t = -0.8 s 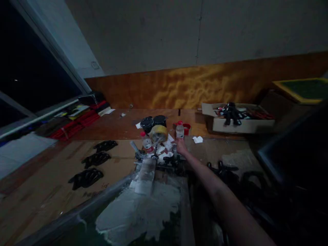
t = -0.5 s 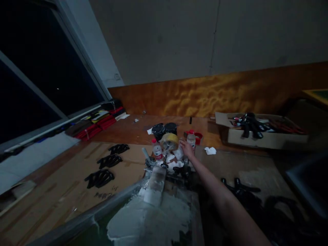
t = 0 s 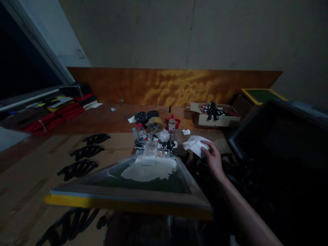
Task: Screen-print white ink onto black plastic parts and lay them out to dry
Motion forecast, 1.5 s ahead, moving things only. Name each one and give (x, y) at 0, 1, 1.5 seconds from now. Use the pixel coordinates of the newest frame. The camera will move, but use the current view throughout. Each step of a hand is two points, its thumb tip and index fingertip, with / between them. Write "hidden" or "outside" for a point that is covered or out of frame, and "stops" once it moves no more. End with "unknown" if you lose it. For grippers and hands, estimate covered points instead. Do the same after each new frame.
white paper wipe: (196, 145) (170, 213) (135, 217)
right hand: (202, 148)/(200, 142) (179, 196)/(179, 184) (156, 209)/(143, 202)

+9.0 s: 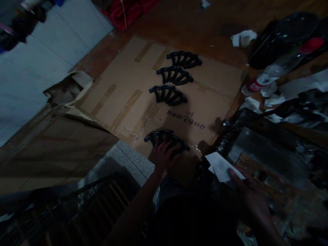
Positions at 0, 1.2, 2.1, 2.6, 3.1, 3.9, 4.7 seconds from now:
white paper wipe: (223, 167) (223, 168) (218, 165) (245, 164) (224, 174) (249, 208) (230, 173)
black plastic T-shaped part: (158, 138) (158, 138) (158, 137) (200, 169) (209, 174) (211, 176) (203, 134)
left hand: (177, 154)/(175, 147) (166, 147)/(164, 144) (163, 140)/(160, 140) (200, 171)/(200, 164) (212, 187)/(212, 179) (211, 183)/(212, 176) (161, 147)/(159, 147)
right hand: (228, 168)/(226, 166) (228, 169)/(226, 168) (222, 167)/(222, 165) (253, 175)/(247, 167) (226, 196)/(217, 177) (271, 213)/(255, 203) (236, 191)/(234, 178)

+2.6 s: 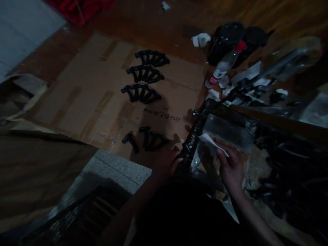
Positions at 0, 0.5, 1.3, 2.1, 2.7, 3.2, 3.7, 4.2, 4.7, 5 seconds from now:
white paper wipe: (212, 143) (199, 156) (218, 176) (204, 154) (214, 142) (209, 156) (213, 167) (216, 166) (208, 158) (203, 157)
black plastic T-shaped part: (180, 156) (193, 162) (192, 161) (179, 125) stops
black plastic T-shaped part: (131, 142) (131, 142) (131, 142) (130, 139) (182, 151) (199, 161) (202, 161) (174, 120) (170, 120) (170, 120)
left hand: (179, 158)/(179, 152) (192, 169)/(191, 162) (191, 166)/(191, 160) (142, 145)/(141, 145) (177, 156)/(177, 151) (198, 169)/(199, 165) (197, 168)/(199, 166) (174, 127)/(173, 124) (156, 136)/(156, 134) (149, 140)/(145, 138)
right hand: (217, 150)/(213, 145) (203, 173)/(194, 160) (231, 174)/(222, 172) (210, 167)/(207, 157) (218, 147)/(214, 140) (210, 175)/(202, 161) (217, 183)/(205, 169) (226, 166)/(221, 162) (213, 157)/(213, 157) (208, 157)/(209, 157)

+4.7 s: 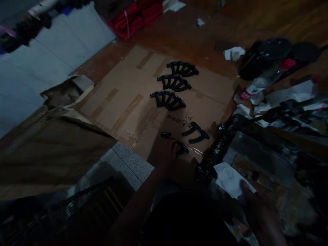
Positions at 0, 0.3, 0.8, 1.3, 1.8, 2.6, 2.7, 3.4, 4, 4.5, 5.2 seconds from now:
white paper wipe: (232, 180) (226, 177) (226, 179) (229, 183) (235, 182) (240, 185) (240, 178) (243, 192) (234, 184) (244, 195) (293, 218)
black plastic T-shaped part: (200, 137) (200, 137) (200, 137) (200, 137) (200, 137) (200, 137) (200, 137) (200, 137) (200, 137) (200, 137) (222, 178)
black plastic T-shaped part: (191, 129) (191, 129) (191, 129) (191, 129) (191, 129) (191, 129) (191, 129) (191, 129) (191, 129) (191, 129) (217, 165)
black plastic T-shaped part: (167, 138) (166, 139) (166, 139) (166, 140) (175, 140) (222, 181) (222, 181) (184, 124) (183, 125) (184, 125) (208, 151)
left hand: (176, 144)/(176, 141) (168, 146)/(164, 143) (168, 146)/(164, 143) (167, 147)/(164, 145) (174, 151)/(173, 147) (217, 186)/(222, 183) (216, 185)/(222, 182) (186, 129)/(183, 128) (170, 149)/(166, 147) (190, 141)/(185, 130) (209, 178)/(212, 163)
right hand: (240, 181)/(238, 180) (233, 179)/(232, 179) (232, 179)/(232, 178) (236, 185)/(234, 182) (246, 185)/(242, 181) (238, 203)/(231, 182) (237, 200)/(230, 179) (263, 199)/(248, 187) (252, 187)/(238, 177) (268, 202)/(248, 190) (315, 230)/(289, 207)

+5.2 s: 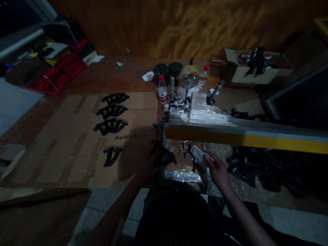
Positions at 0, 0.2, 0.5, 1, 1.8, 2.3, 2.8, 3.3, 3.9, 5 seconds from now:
white paper wipe: (200, 156) (187, 153) (173, 155) (175, 148) (172, 148) (176, 150) (170, 152) (167, 153) (183, 180) (228, 108)
black plastic T-shaped part: (169, 159) (176, 171) (176, 173) (175, 171) (176, 171) (176, 171) (175, 170) (173, 170) (174, 170) hidden
black plastic T-shaped part: (161, 152) (171, 162) (170, 164) (170, 161) (171, 161) (171, 160) (171, 163) (169, 163) (170, 161) hidden
black plastic T-shaped part: (156, 146) (167, 153) (167, 153) (169, 152) (168, 151) (169, 150) (168, 150) (167, 149) (168, 152) hidden
left hand: (160, 166)/(158, 153) (169, 178)/(169, 163) (167, 178)/(169, 164) (168, 176)/(169, 163) (170, 176)/(169, 163) (169, 175)/(169, 163) (168, 175)/(169, 162) stops
right hand: (204, 155)/(200, 151) (190, 156)/(185, 151) (175, 160)/(170, 160) (176, 147)/(176, 149) (171, 145)/(171, 145) (174, 147)/(175, 146) (173, 155)/(173, 155) (175, 160)/(167, 159) (192, 185)/(183, 182) (232, 107)/(227, 105)

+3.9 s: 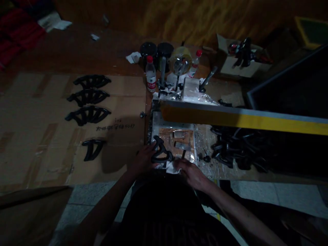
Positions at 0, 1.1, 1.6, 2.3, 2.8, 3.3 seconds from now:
white paper wipe: (173, 167) (217, 98) (196, 96) stops
screen-printing frame with yellow edge: (225, 115) (225, 115) (225, 115) (225, 115) (220, 111) (186, 144)
black plastic T-shaped part: hidden hidden hidden (230, 112) (176, 138) hidden
right hand: (182, 171)/(173, 170) (220, 97)/(216, 95) (196, 109)/(195, 103) (232, 116)/(230, 110) (181, 144)/(173, 140) (208, 122)/(208, 112)

